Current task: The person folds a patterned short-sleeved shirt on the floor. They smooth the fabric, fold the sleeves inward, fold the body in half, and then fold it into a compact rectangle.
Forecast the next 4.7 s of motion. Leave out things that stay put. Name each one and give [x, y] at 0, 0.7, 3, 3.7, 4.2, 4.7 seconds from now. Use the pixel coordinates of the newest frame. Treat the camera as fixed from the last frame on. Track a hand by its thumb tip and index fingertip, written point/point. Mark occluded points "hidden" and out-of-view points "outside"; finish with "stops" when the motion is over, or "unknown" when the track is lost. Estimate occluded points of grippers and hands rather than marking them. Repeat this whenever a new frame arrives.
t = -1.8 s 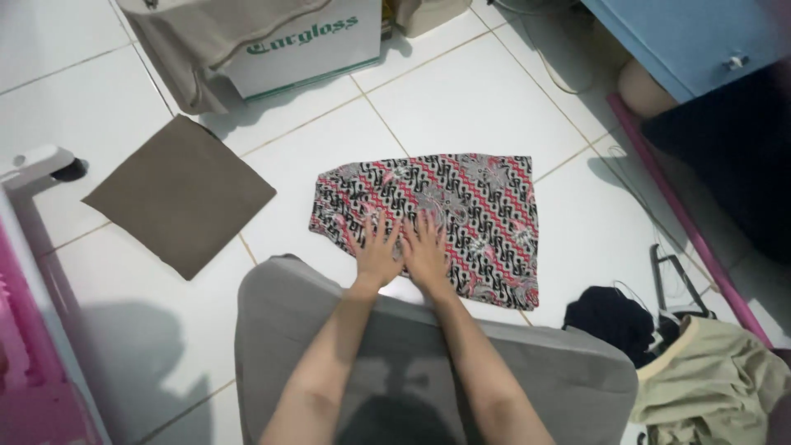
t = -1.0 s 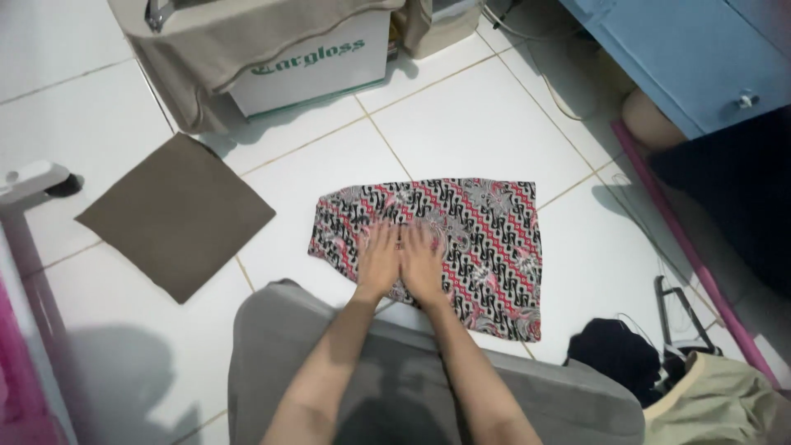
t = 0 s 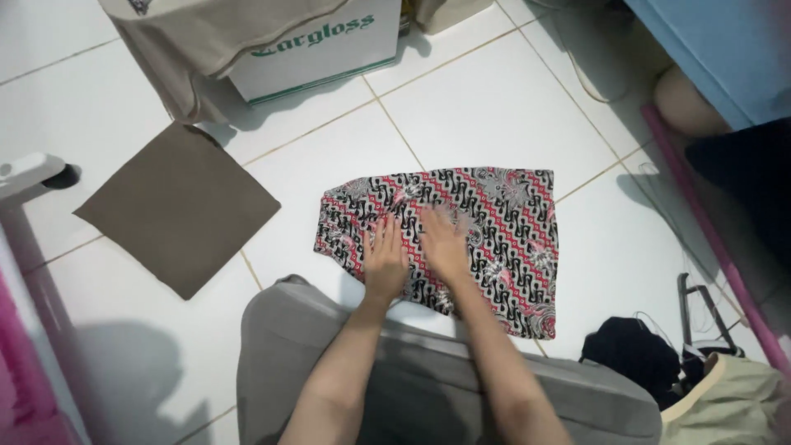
left hand: [404, 247]/[396, 220] [406, 255]/[398, 224] [411, 239]/[404, 207] [411, 238]/[405, 207] [409, 239]/[403, 213] [402, 235]/[399, 204]
right hand: [424, 234]/[429, 208] [544, 254]/[564, 240] unknown

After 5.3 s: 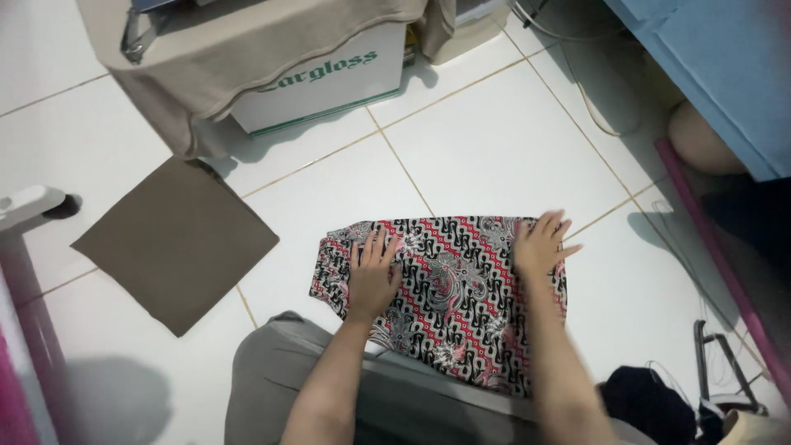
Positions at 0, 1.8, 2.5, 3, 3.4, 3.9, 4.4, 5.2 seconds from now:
left hand: [396, 266]/[393, 234] [393, 270]/[389, 237] [389, 270]/[388, 238] [388, 268]/[387, 238] [379, 262]/[370, 235] [382, 262]/[371, 232] [383, 264]/[373, 233] [379, 268]/[370, 238]
right hand: [520, 222]/[546, 208] [404, 262]/[410, 232] [460, 274]/[463, 254] [538, 283]/[557, 262] [425, 258]/[434, 238] [537, 286]/[550, 261] [424, 310]/[429, 282] [410, 276]/[413, 249]

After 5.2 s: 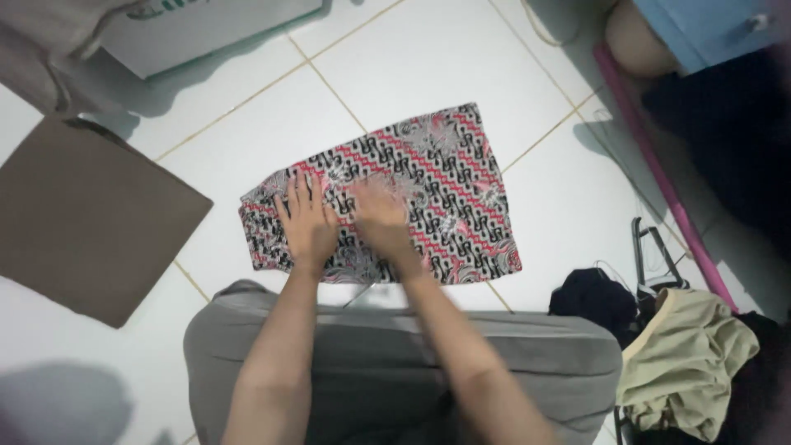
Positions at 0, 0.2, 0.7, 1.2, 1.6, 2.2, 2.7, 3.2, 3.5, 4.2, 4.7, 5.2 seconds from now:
left hand: [327, 206]/[313, 174] [330, 207]/[315, 175] [354, 214]/[336, 181] [355, 216]/[338, 182] [356, 218]/[335, 186] [352, 216]/[333, 180] [350, 214]/[331, 181] [347, 215]/[331, 182] [347, 213]/[332, 179] [350, 211]/[335, 178] [322, 205]/[305, 180] [315, 205]/[304, 184]
right hand: [362, 211]/[362, 182] [450, 196]/[458, 168] [393, 192]/[397, 166] [458, 139]/[470, 113] [350, 186]/[346, 162] [360, 192]/[364, 166] [464, 167]/[484, 146] [463, 226]/[471, 197] [419, 236]/[436, 209] [505, 243]/[518, 216] [353, 204]/[360, 171] [423, 167]/[428, 135]

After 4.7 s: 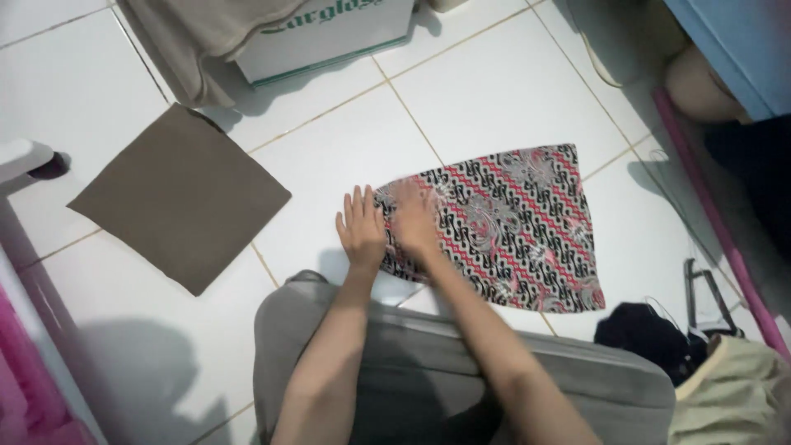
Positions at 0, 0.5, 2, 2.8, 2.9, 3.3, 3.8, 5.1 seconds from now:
red, black and white patterned garment: [484, 227] [484, 227] [484, 227] [484, 227] [484, 227] [484, 227] [474, 211] [465, 219]
left hand: [377, 209]/[364, 186] [372, 208]/[363, 189] [428, 242]/[424, 209] [417, 231]/[403, 200] [416, 232]/[403, 200] [456, 261]/[447, 224] [441, 268]/[456, 251] [432, 239]/[420, 237]
right hand: [404, 211]/[412, 182] [471, 182]/[477, 154] [565, 237]/[585, 218] [533, 245]/[545, 220] [557, 247]/[568, 224] [563, 269]/[556, 243] [557, 273]/[556, 253] [562, 216]/[568, 212]

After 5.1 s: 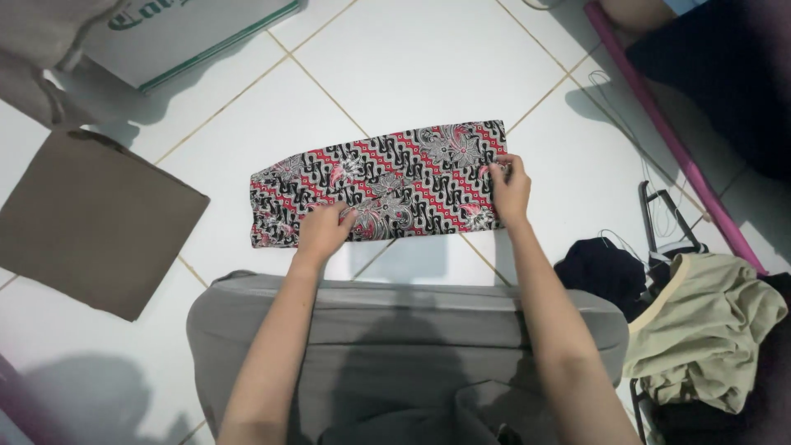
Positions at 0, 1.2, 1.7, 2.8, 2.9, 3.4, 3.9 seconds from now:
left hand: [357, 215]/[348, 215] [360, 206]/[350, 177] stops
right hand: [493, 166]/[499, 161] [391, 199]/[395, 169] [492, 167]/[504, 143] [459, 159]/[466, 145] [412, 180]/[411, 160] [461, 171]/[464, 142] [386, 196]/[395, 165]

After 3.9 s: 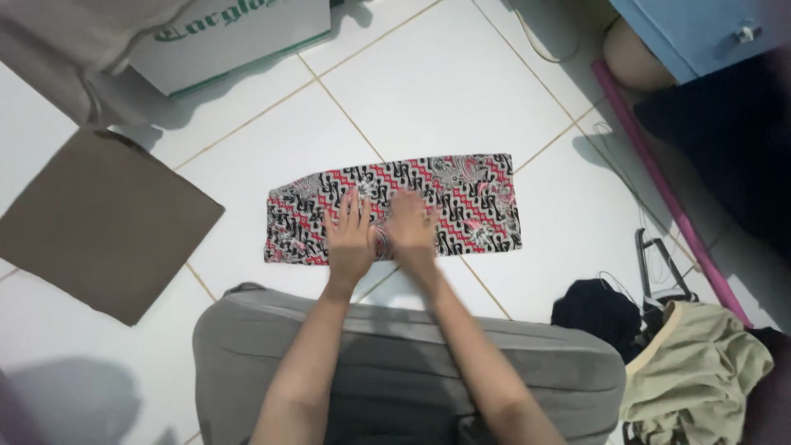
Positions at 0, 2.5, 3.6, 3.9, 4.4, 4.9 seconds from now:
left hand: [373, 224]/[365, 199] [377, 160]/[334, 66] [388, 231]/[382, 201] [389, 232]/[382, 208] stops
right hand: [397, 218]/[409, 189] [717, 183]/[719, 137] [472, 202]/[490, 182] [385, 217]/[386, 190] [496, 173]/[517, 157] [437, 186]/[441, 160]

